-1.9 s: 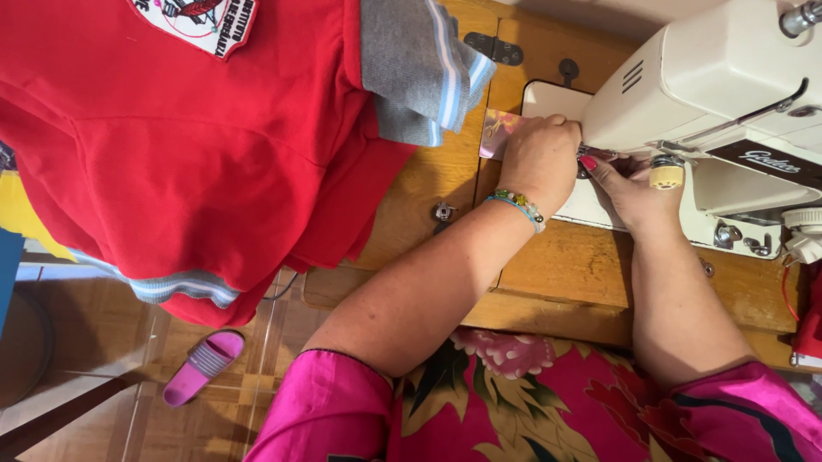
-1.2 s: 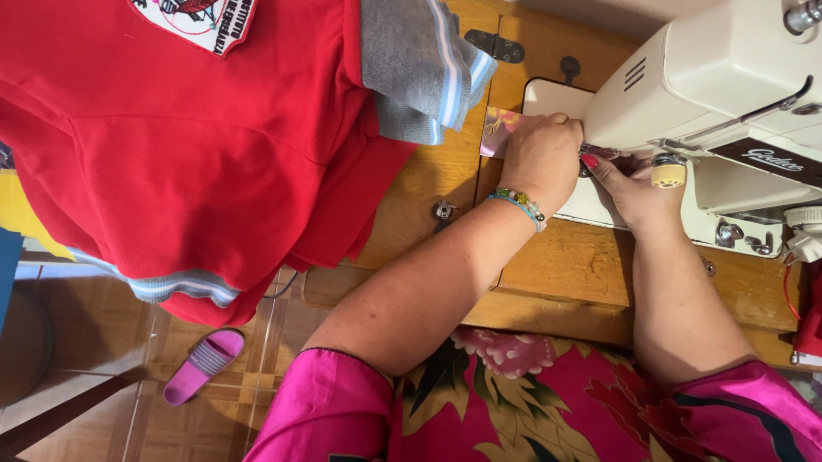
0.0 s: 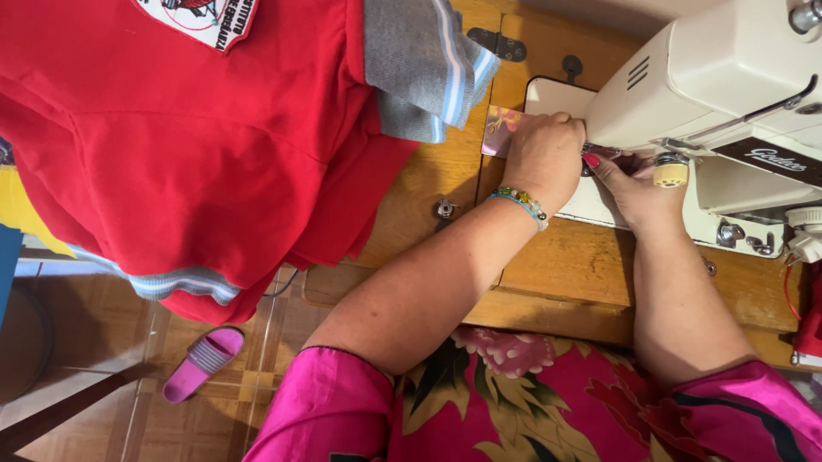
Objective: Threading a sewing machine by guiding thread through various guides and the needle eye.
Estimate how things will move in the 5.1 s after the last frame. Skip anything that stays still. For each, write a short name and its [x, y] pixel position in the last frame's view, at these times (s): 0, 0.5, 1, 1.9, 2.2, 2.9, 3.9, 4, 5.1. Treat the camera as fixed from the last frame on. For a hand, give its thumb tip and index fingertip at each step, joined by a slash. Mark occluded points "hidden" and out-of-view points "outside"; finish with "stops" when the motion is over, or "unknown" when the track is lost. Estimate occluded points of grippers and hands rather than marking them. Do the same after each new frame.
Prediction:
right hand: [591, 159]/[599, 150] [591, 158]/[595, 148] [591, 157]/[593, 149] [597, 167]/[620, 161] [594, 164]/[602, 163] [595, 159]/[603, 166] [595, 159]/[604, 167] [595, 159]/[604, 168] [596, 159]/[608, 173]

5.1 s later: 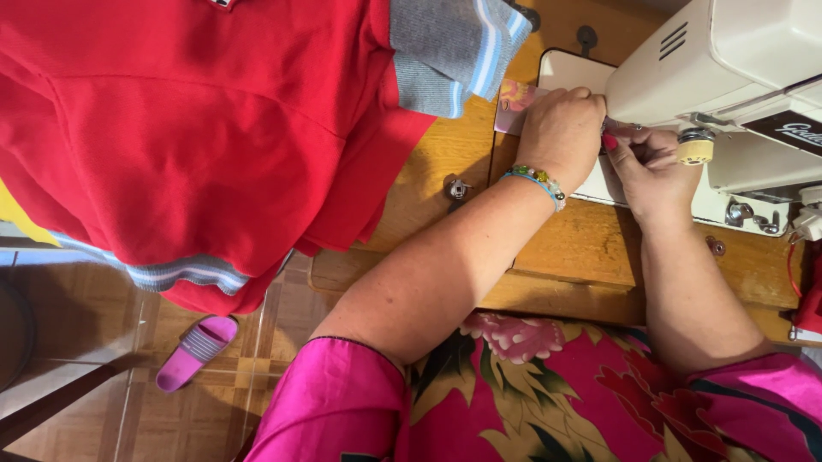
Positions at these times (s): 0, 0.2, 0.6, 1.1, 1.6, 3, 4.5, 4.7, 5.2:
left hand: [589, 127]/[590, 126] [582, 124]/[589, 126] [582, 123]/[588, 123] [581, 124]/[588, 125] [583, 123]/[590, 124] [583, 125]/[589, 125] [586, 122]/[591, 123] [572, 129]/[584, 129] [591, 118]/[576, 124]
right hand: [609, 138]/[621, 153] [608, 137]/[619, 150] [609, 139]/[618, 149] [609, 138]/[620, 149] [609, 138]/[617, 149] [610, 136]/[621, 152] [612, 145]/[628, 148] [618, 164]/[626, 156] [609, 135]/[618, 146]

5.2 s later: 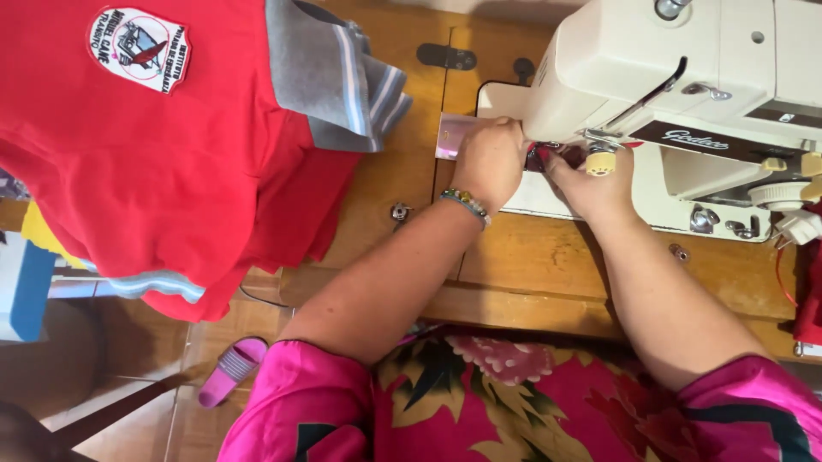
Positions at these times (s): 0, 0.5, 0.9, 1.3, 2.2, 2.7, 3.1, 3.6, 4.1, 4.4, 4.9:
thin sewing thread: hidden hidden [546, 210] [551, 179] [561, 176] [546, 175] [559, 173] [530, 184] [532, 188] [533, 169] [536, 139]
left hand: [526, 141]/[514, 147] [522, 144]/[515, 151] [528, 151]/[524, 152] [548, 181]/[555, 178] [551, 177]/[561, 174] [541, 174]/[549, 167] [553, 171]/[557, 165] [503, 156]/[510, 157] [505, 155]/[512, 155] [528, 149]/[518, 173] [542, 154]/[537, 176]
right hand: [548, 155]/[559, 165] [557, 153]/[558, 166] [567, 221]/[568, 201] [548, 189]/[558, 169] [569, 178]/[574, 175] [567, 176]/[564, 175] [575, 175]/[569, 176] [562, 238]/[573, 242] [564, 248]/[577, 251] outside unknown

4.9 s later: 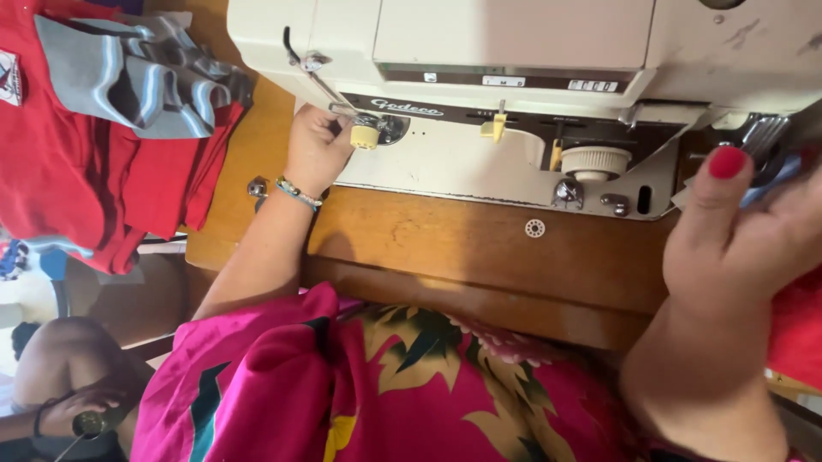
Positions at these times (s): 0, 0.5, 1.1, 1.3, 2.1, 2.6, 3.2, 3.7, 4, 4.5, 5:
thin sewing thread: [337, 105] [320, 100] stops
chrome sewing machine handwheel: [763, 136] [760, 132] [762, 142] [760, 143] [758, 148] stops
left hand: [358, 119]/[341, 143] [360, 123]/[352, 141] [355, 124]/[347, 141] [357, 120]/[354, 137] [365, 121]/[363, 133] [360, 121]/[359, 133] [356, 118]/[359, 128] [367, 119]/[369, 124] [361, 117]/[366, 123] [367, 117]/[369, 121] [358, 124]/[359, 137]

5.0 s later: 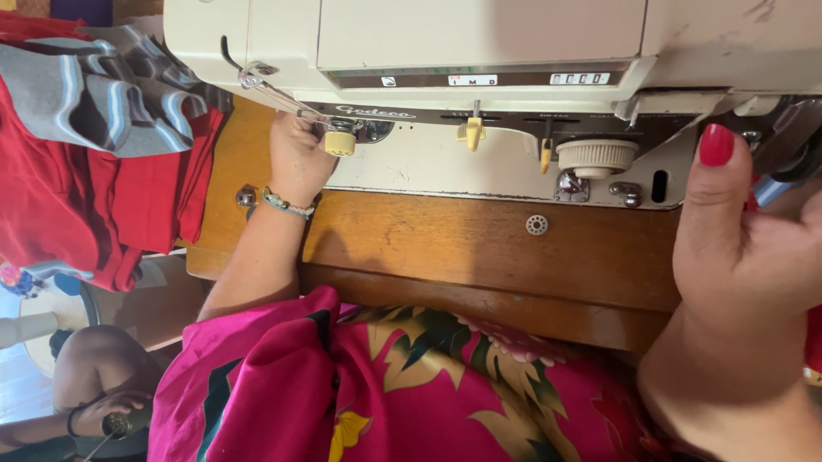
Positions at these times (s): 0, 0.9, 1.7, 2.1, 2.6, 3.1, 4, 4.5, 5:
left hand: [341, 126]/[343, 141] [342, 124]/[346, 134] [346, 125]/[346, 139] [346, 125]/[348, 140] [342, 125]/[346, 140] [351, 126]/[346, 140] [361, 124]/[354, 131] [344, 127]/[343, 143] [347, 122]/[349, 132]
right hand: [725, 138]/[774, 149] [724, 138]/[790, 126] [730, 137]/[768, 143] [726, 137]/[761, 154] [729, 133]/[761, 132] [727, 140]/[776, 169] [728, 141]/[790, 138] [731, 140]/[796, 118] [732, 137]/[779, 129]

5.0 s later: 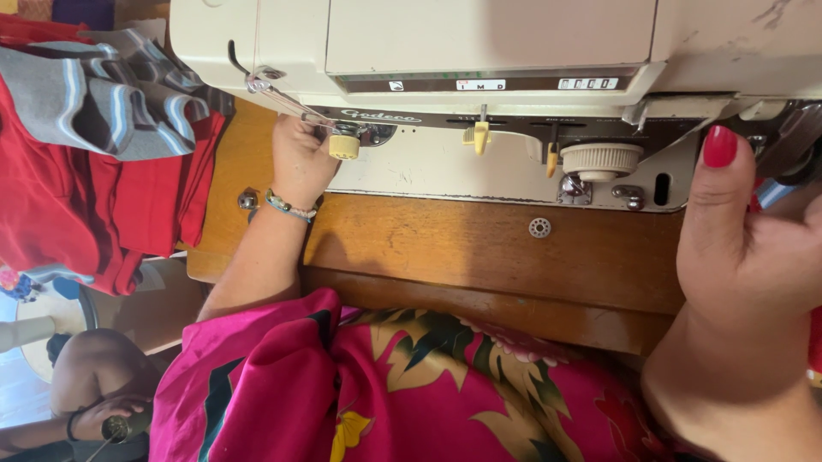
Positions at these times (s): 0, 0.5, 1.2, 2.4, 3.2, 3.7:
left hand: [348, 123]/[350, 133] [367, 128]/[355, 136] [344, 125]/[342, 143] [361, 124]/[361, 127] stops
right hand: [732, 137]/[779, 129] [732, 138]/[809, 109] [733, 138]/[790, 127] [736, 133]/[764, 136] [729, 138]/[786, 136] [733, 135]/[798, 129]

